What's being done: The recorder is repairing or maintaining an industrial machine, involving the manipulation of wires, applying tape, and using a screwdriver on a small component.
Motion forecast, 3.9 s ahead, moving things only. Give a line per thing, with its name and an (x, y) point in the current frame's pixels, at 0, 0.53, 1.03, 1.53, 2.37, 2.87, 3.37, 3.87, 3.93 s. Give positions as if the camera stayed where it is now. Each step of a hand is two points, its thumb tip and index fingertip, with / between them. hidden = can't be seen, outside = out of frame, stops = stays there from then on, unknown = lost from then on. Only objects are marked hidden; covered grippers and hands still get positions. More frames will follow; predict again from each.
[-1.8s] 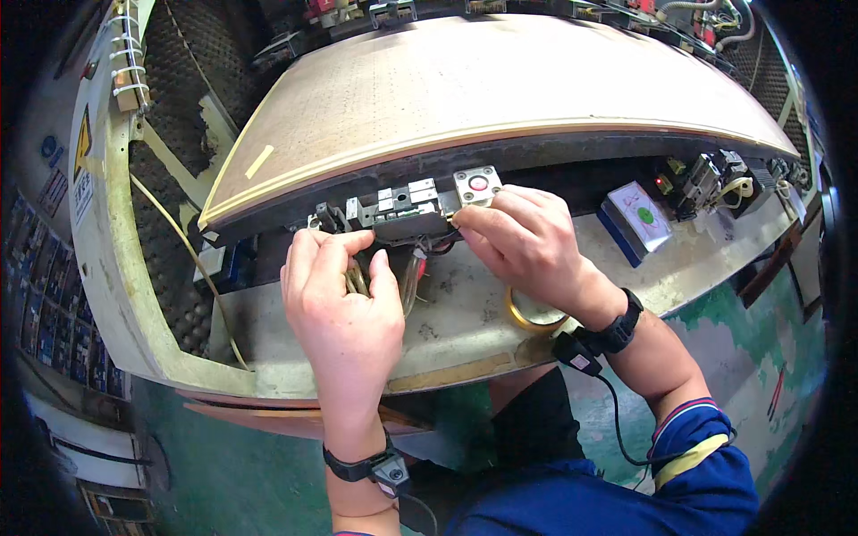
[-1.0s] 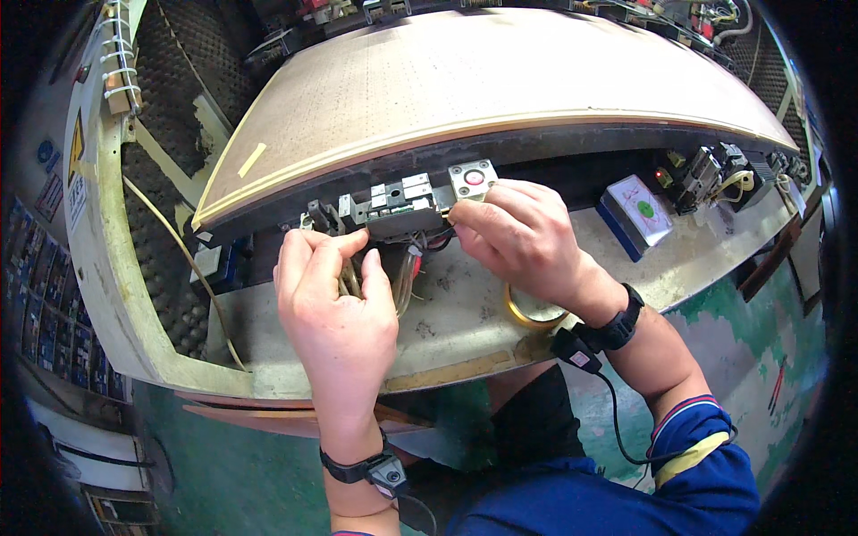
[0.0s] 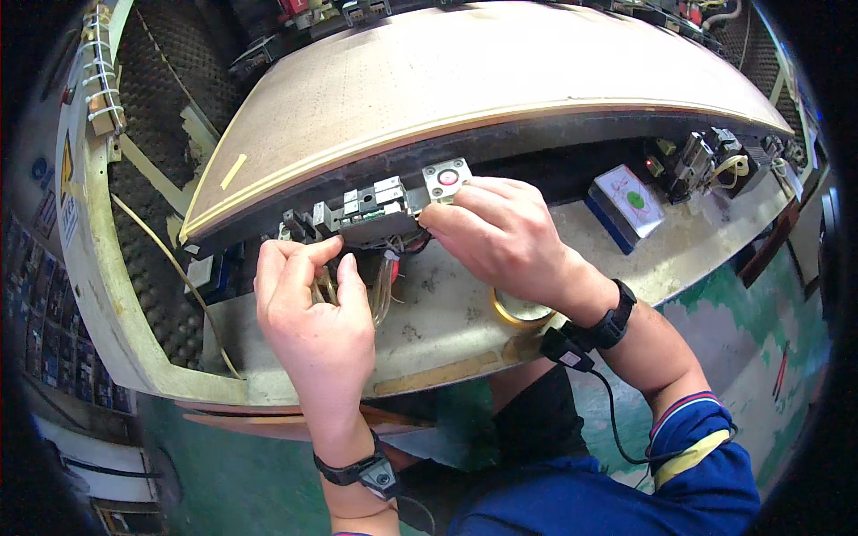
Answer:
thin wire with yellow-taped tip: (417, 213) (418, 214) (425, 223) (402, 260) (384, 263) (379, 282) (334, 309) (375, 292) (381, 294)
left hand: (346, 264)/(335, 251) (345, 267)/(333, 250) (347, 269)/(335, 250) (374, 285)/(363, 262) (371, 290)/(359, 283) (382, 291)/(367, 282) (346, 310)/(321, 292) (372, 310)/(323, 271) (376, 311)/(334, 272)
right hand: (439, 235)/(436, 219) (439, 235)/(431, 217) (446, 238)/(456, 235) (431, 278)/(423, 262) (414, 270)/(388, 257) (404, 287)/(386, 269) (412, 276)/(389, 266) (400, 302)/(379, 277) (400, 300)/(383, 277)

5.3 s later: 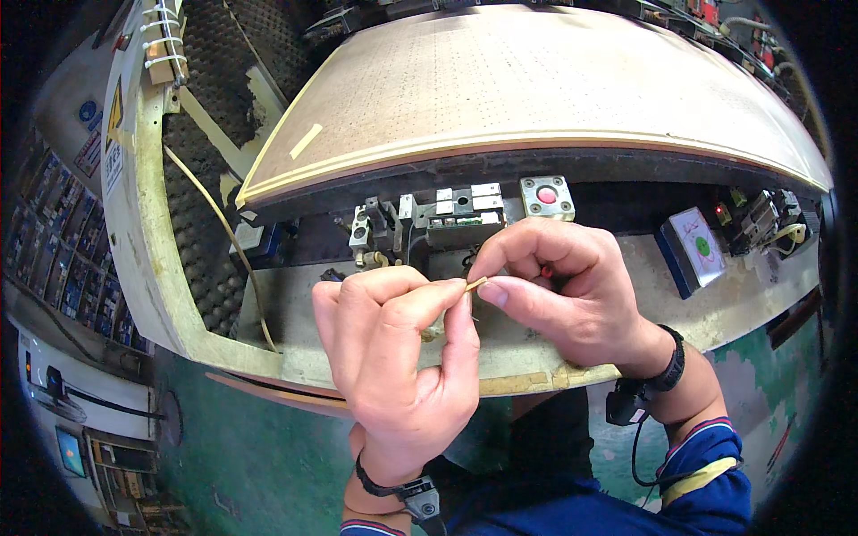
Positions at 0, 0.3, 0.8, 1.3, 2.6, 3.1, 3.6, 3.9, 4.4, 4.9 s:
thin wire with yellow-taped tip: (475, 284) (484, 281) (486, 279) (478, 280) (460, 283) (455, 282) (459, 277) (461, 280) (460, 280) (455, 287)
small red-capped screwdriver: (547, 272) hidden hidden hidden hidden hidden (532, 279) (532, 281) stops
right hand: (484, 290)/(473, 276) (489, 288)/(479, 272) (492, 286)/(485, 272) (493, 281)/(479, 271) (474, 303)/(473, 281) (468, 295)/(481, 284) (471, 295)/(482, 283) (473, 298)/(482, 285) (469, 297)/(479, 287) (467, 301)/(476, 298)

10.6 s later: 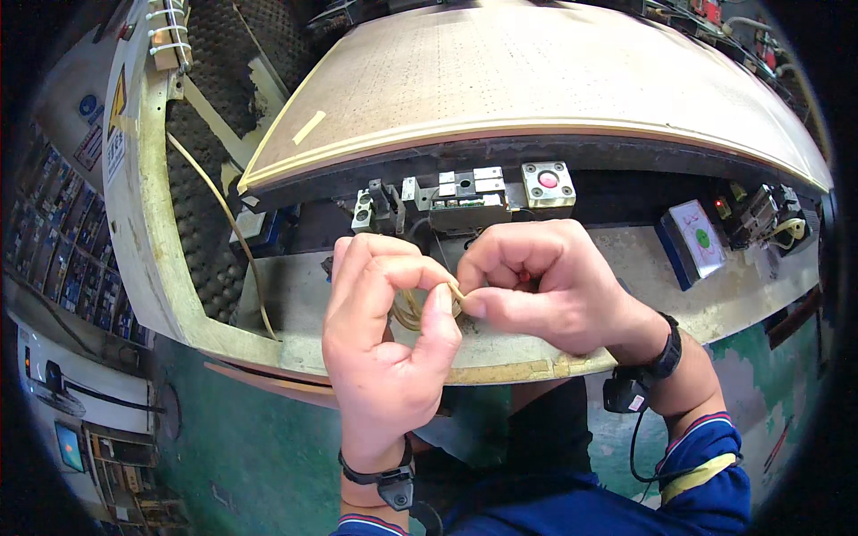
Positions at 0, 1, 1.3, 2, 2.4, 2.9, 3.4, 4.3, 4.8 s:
thin wire with yellow-taped tip: (457, 293) (457, 285) (459, 275) (446, 281) (453, 278) (458, 283) stops
left hand: (444, 296)/(439, 286) (434, 294)/(437, 283) (433, 284)/(424, 275) (434, 283)/(432, 272) (446, 293)/(444, 273) (453, 293)/(445, 283) (453, 283)/(445, 280) (459, 294)/(450, 288) (452, 293)/(444, 284)
right hand: (467, 307)/(469, 298) (458, 289)/(454, 288) (467, 282)/(473, 276) (461, 290)/(468, 276) (467, 286)/(474, 276) (469, 300)/(485, 293) (479, 291)/(480, 272) (479, 290)/(476, 282) (473, 299)/(479, 273)

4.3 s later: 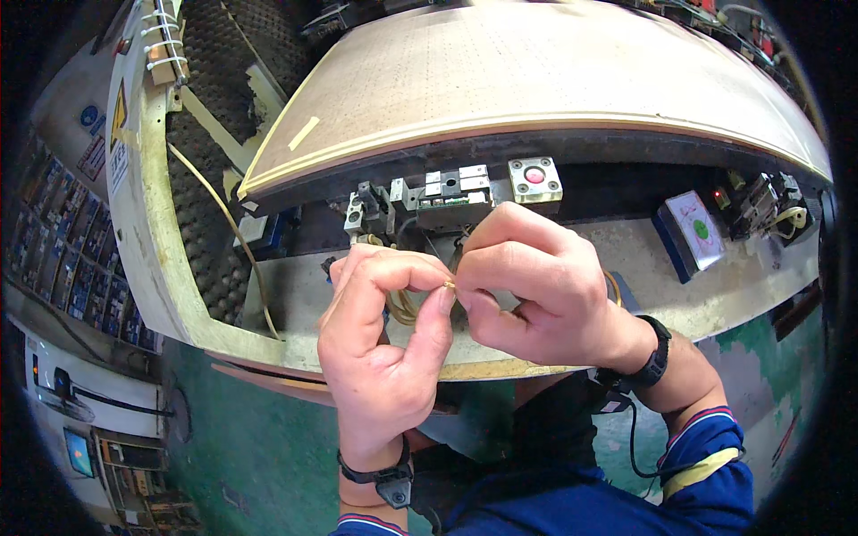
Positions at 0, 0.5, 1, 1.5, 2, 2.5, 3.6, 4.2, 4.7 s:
thin wire with yellow-taped tip: (450, 284) (447, 281) (453, 281) (444, 286) (429, 286) hidden (417, 284) (419, 281) (387, 270)
small red-capped screwdriver: (515, 270) (515, 274) (526, 275) (530, 271) (534, 267) (537, 262) hidden hidden hidden
left hand: (446, 292)/(435, 285) (438, 290)/(429, 282) (444, 292)/(439, 283) (432, 290)/(428, 283) (404, 277)/(407, 268) (398, 266)/(373, 254) (423, 293)/(405, 260) (410, 284)/(408, 273) (388, 289)/(368, 258)
right hand: (466, 287)/(460, 279) (459, 295)/(463, 270) (467, 290)/(469, 277) (462, 294)/(463, 286) (472, 307)/(472, 302) (482, 291)/(485, 271) (494, 343)/(483, 332) (478, 351)/(478, 346) (476, 355)/(478, 342)

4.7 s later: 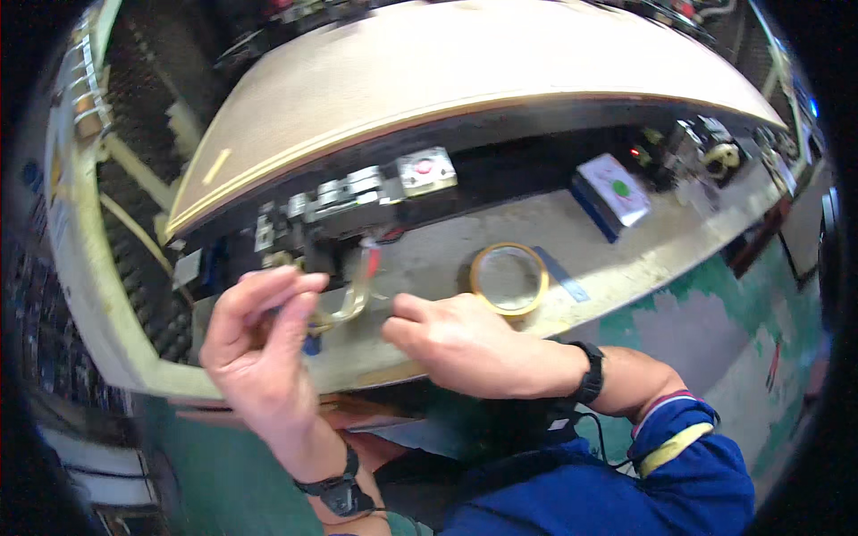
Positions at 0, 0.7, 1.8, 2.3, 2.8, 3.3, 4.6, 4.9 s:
thin wire with yellow-taped tip: (300, 281) (257, 272) (255, 186) (309, 181) (311, 182) (312, 183) (322, 181) (322, 178)
snap-off knife blade: (562, 275) (562, 275) (576, 252) (580, 235) (280, 109) (273, 135) (265, 136) (261, 134)
left hand: (307, 299)/(281, 272) (249, 283)/(244, 260) (249, 200)/(243, 187) (302, 188)/(299, 183) (314, 196)/(306, 189) (313, 195)/(304, 180) stops
right hand: (414, 352)/(413, 339) (594, 248)/(590, 238) (582, 277)/(592, 263) (607, 279)/(618, 271) (358, 165)/(368, 156) (340, 188)/(344, 174) (343, 192)/(343, 170) (344, 185)/(344, 167)

